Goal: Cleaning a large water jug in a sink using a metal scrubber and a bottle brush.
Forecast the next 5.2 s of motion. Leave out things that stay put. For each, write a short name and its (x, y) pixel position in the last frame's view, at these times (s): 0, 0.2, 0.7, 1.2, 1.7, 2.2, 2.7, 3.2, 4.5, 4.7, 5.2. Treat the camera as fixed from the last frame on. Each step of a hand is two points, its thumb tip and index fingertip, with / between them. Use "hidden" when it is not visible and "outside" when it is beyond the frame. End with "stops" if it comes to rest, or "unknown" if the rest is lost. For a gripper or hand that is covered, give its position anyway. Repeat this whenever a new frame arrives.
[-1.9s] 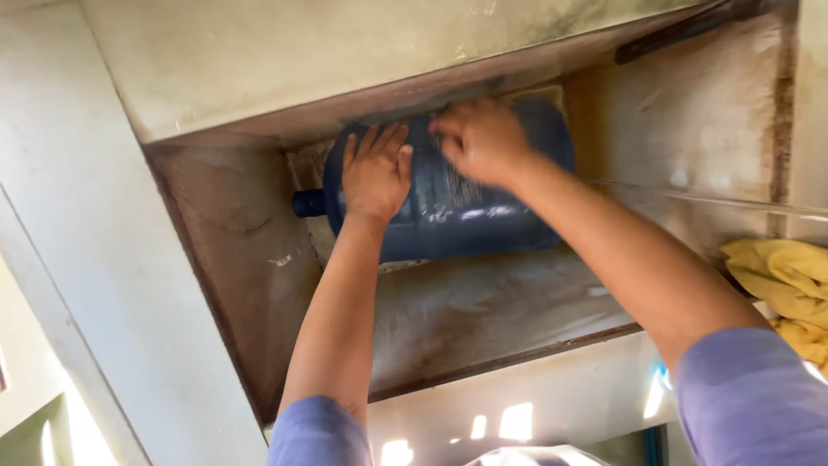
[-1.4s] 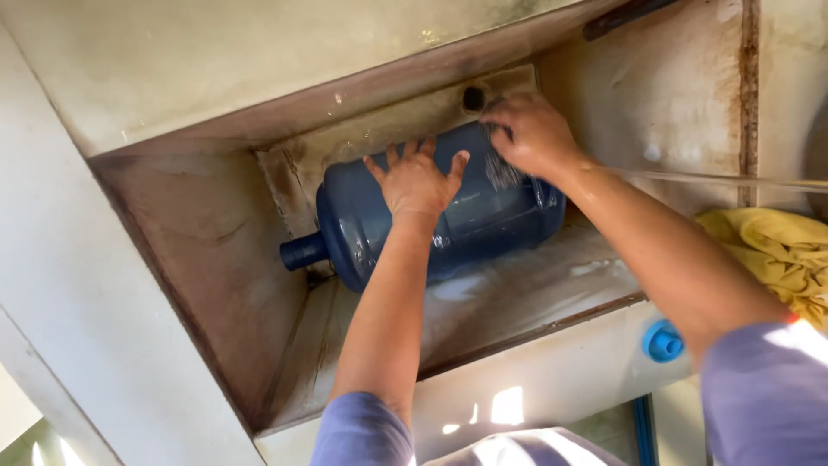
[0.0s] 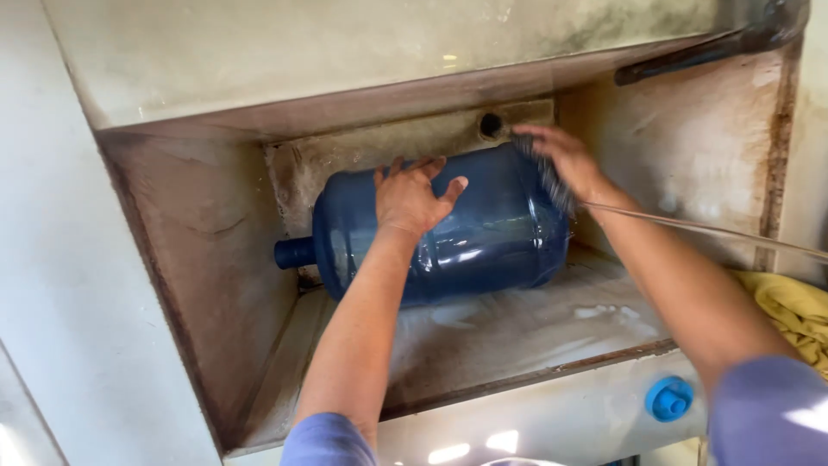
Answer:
large blue water jug: (437, 227) (440, 228) (433, 228) (419, 195) (447, 216) (454, 230) (452, 230) (457, 225) (461, 252) (461, 213) (468, 213)
steel wool scrubber: (552, 181) (569, 212) (554, 182) (511, 134) (545, 195) (480, 196) (481, 205) (492, 208) (467, 213) (436, 245) (432, 244)
left hand: (462, 184)/(439, 159) (450, 176)/(434, 157) (443, 169)/(422, 165) (462, 170)/(435, 125) (516, 197)/(535, 158) (449, 188)/(431, 159) (452, 195)/(435, 160) (449, 190)/(433, 160) (425, 197)/(374, 154) (407, 162)/(367, 129) (399, 159)/(387, 141)
right hand: (532, 148)/(516, 129) (535, 193)/(527, 191) (540, 158)/(531, 147) (502, 102)/(512, 78) (537, 150)/(530, 133) (460, 146)/(455, 139) (449, 153)/(455, 143) (468, 158)/(469, 145) (453, 170)/(454, 146) (433, 228)/(421, 192) (418, 226)/(420, 179)

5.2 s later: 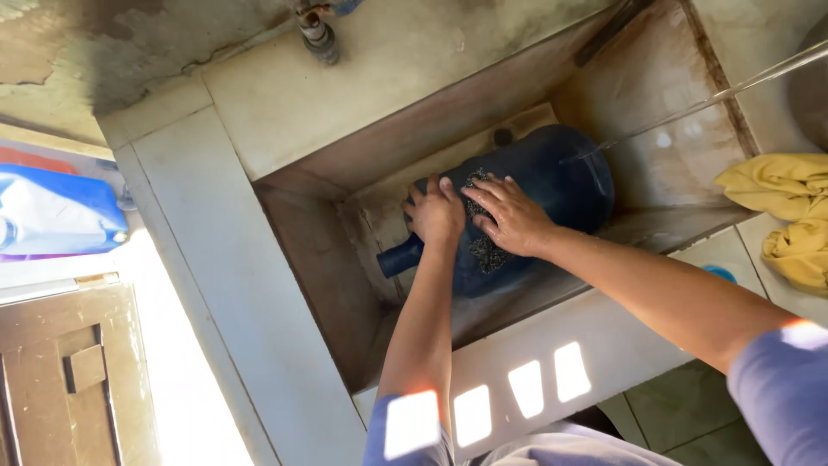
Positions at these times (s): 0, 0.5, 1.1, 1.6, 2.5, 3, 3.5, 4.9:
large blue water jug: (511, 207) (522, 208) (515, 219) (470, 231) (542, 258) (611, 268) (590, 257) (551, 257)
steel wool scrubber: (488, 233) (484, 243) (497, 231) (548, 194) (768, 260) outside outside (610, 171)
left hand: (447, 181)/(436, 173) (435, 184)/(426, 182) (445, 199)/(424, 187) (381, 223)/(362, 237) (527, 210)/(502, 164) (630, 222)/(617, 157) (583, 210)/(581, 152) (569, 277)/(490, 205)
right hand: (474, 222)/(465, 188) (467, 219)/(456, 203) (471, 221)/(466, 192) (542, 159)/(536, 169) (800, 247)/outside outside outside (587, 145)/(595, 134)

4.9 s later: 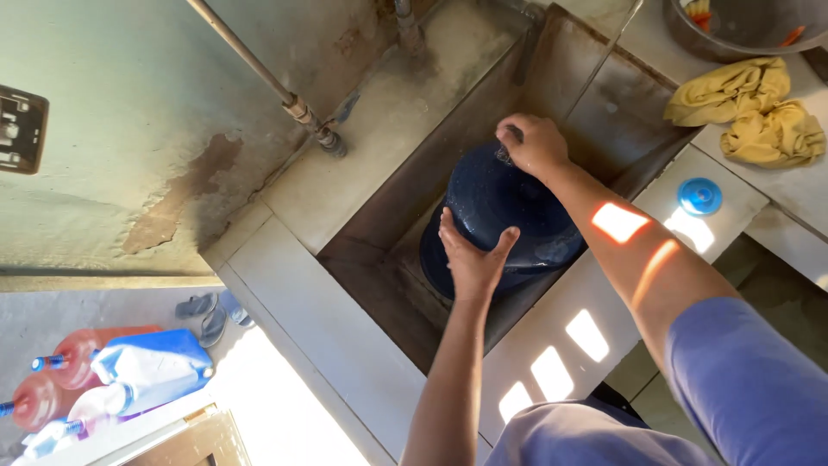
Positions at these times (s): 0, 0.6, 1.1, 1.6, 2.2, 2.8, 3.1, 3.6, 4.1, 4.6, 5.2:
large blue water jug: (502, 223) (502, 231) (503, 234) (499, 234) (485, 232) (486, 225) (483, 238) (464, 226) (468, 231) (474, 227) (483, 231)
steel wool scrubber: (508, 149) (515, 212) (500, 220) (505, 211) (480, 171) (428, 196) (453, 159) (388, 208) (431, 158) (447, 160) (432, 190)
left hand: (518, 230)/(446, 206) (467, 199)/(436, 179) (453, 198)/(437, 182) (450, 192)/(441, 175) (457, 198)/(423, 186) (472, 211)/(421, 199) (448, 219)/(400, 213) (434, 221)/(398, 209) (436, 216)/(392, 200) (417, 205)/(397, 191) (419, 202)/(402, 193)
right hand: (484, 139)/(487, 132) (524, 218)/(510, 195) (498, 237)/(482, 214) (490, 254)/(489, 216) (477, 182)/(467, 166) (421, 210)/(422, 206) (432, 165)/(443, 160) (372, 219)/(382, 211) (420, 157)/(415, 145) (446, 176)/(435, 168) (438, 215)/(424, 202)

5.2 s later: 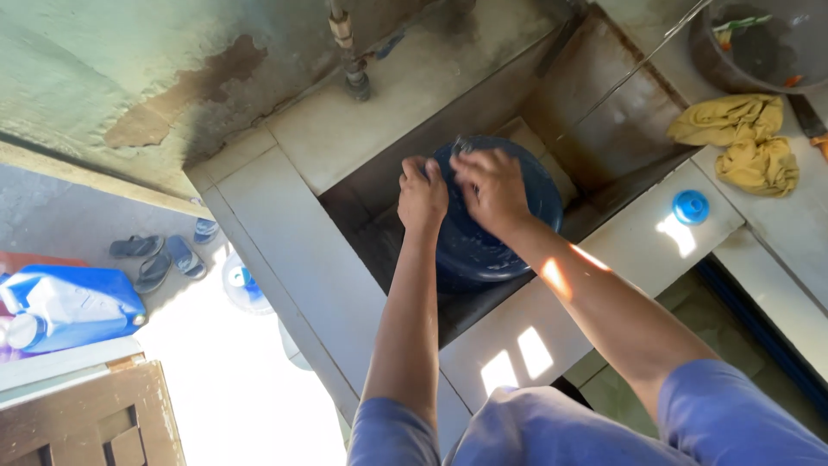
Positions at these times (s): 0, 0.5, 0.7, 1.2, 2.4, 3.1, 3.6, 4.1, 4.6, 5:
large blue water jug: (492, 214) (487, 218) (484, 215) (478, 218) (488, 198) (476, 233) (486, 212) (483, 193) (493, 218) (491, 212)
steel wool scrubber: (466, 155) (478, 158) (496, 203) (482, 206) (441, 156) (421, 192) hidden hidden hidden (509, 132)
left hand: (439, 170)/(421, 158) (453, 164)/(429, 151) (453, 164)/(426, 152) (450, 175)/(422, 157) (500, 216)/(419, 186) (459, 223)/(407, 175) (460, 204)/(412, 184) (448, 189)/(405, 185) (459, 176)/(434, 148) (438, 168)/(432, 150)
right hand: (463, 182)/(454, 165) (477, 185)/(469, 172) (495, 221)/(484, 214) (483, 220)/(474, 215) (443, 165)/(438, 164) (410, 198)/(410, 192) (433, 146)/(433, 147) (488, 104)/(491, 110) (532, 167)/(532, 147) (504, 145)/(497, 123)

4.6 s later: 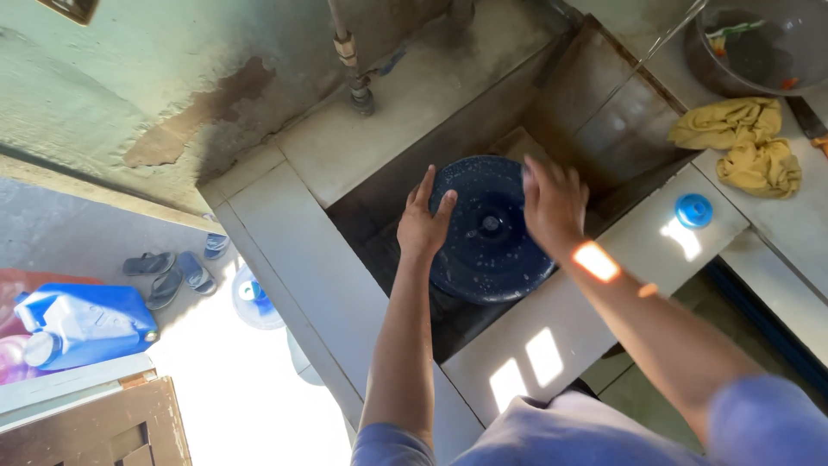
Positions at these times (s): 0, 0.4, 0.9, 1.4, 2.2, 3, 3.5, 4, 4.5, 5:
large blue water jug: (492, 230) (490, 224) (495, 216) (490, 204) (496, 200) (509, 209) (559, 185) (587, 163) (562, 173) (562, 171)
steel wool scrubber: hidden (504, 146) (494, 135) (481, 126) hidden hidden (710, 119) (759, 47) (741, 56) (741, 56)
left hand: (456, 191)/(430, 164) (435, 185)/(429, 166) (443, 189)/(427, 167) (462, 196)/(423, 174) (477, 191)/(425, 173) (475, 160)/(455, 138) (555, 127)/(534, 99) (591, 111)/(591, 97) (552, 116)/(537, 116) (551, 119)/(527, 95)
right hand: (527, 179)/(526, 159) (498, 159)/(491, 138) (483, 153)/(475, 134) (471, 134)/(466, 120) (513, 114)/(515, 117) (498, 168)/(491, 145) (727, 60)/(724, 44) (702, 65)/(717, 40) (580, 94)/(569, 96) (602, 99)/(587, 97)

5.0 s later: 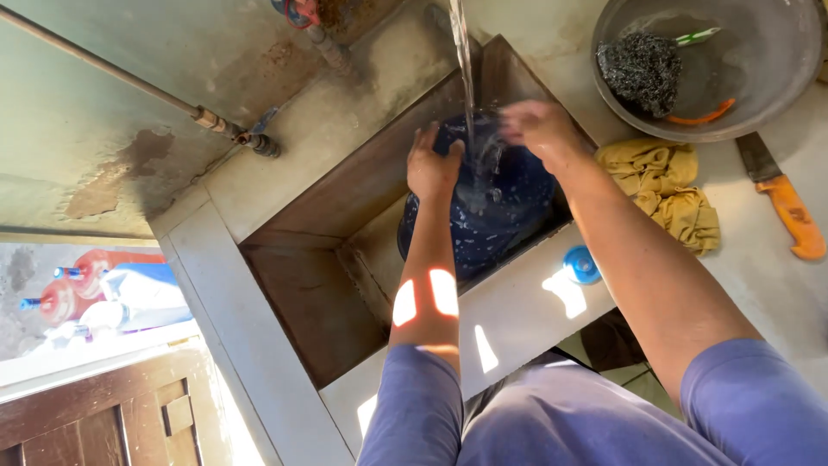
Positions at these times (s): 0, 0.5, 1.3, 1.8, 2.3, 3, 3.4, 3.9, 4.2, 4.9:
large blue water jug: (479, 197) (400, 223) (415, 229) (424, 211) (427, 194) (447, 173) (472, 168) (480, 172) (491, 168) (482, 193)
left hand: (460, 143)/(433, 120) (357, 221)/(326, 217) (328, 171)/(327, 173) (334, 159)/(363, 168) (292, 174)/(332, 150) (375, 132)/(380, 128) (415, 143)/(414, 128) (530, 129)/(468, 71) (559, 134)/(497, 76) (521, 152)/(507, 124)
right hand: (512, 117)/(503, 113) (462, 174)/(454, 191) (461, 250)/(479, 217) (461, 293)/(476, 251) (455, 292)/(507, 242) (520, 166)/(546, 148) (515, 179)/(555, 151) (519, 190)/(531, 159) outside outside

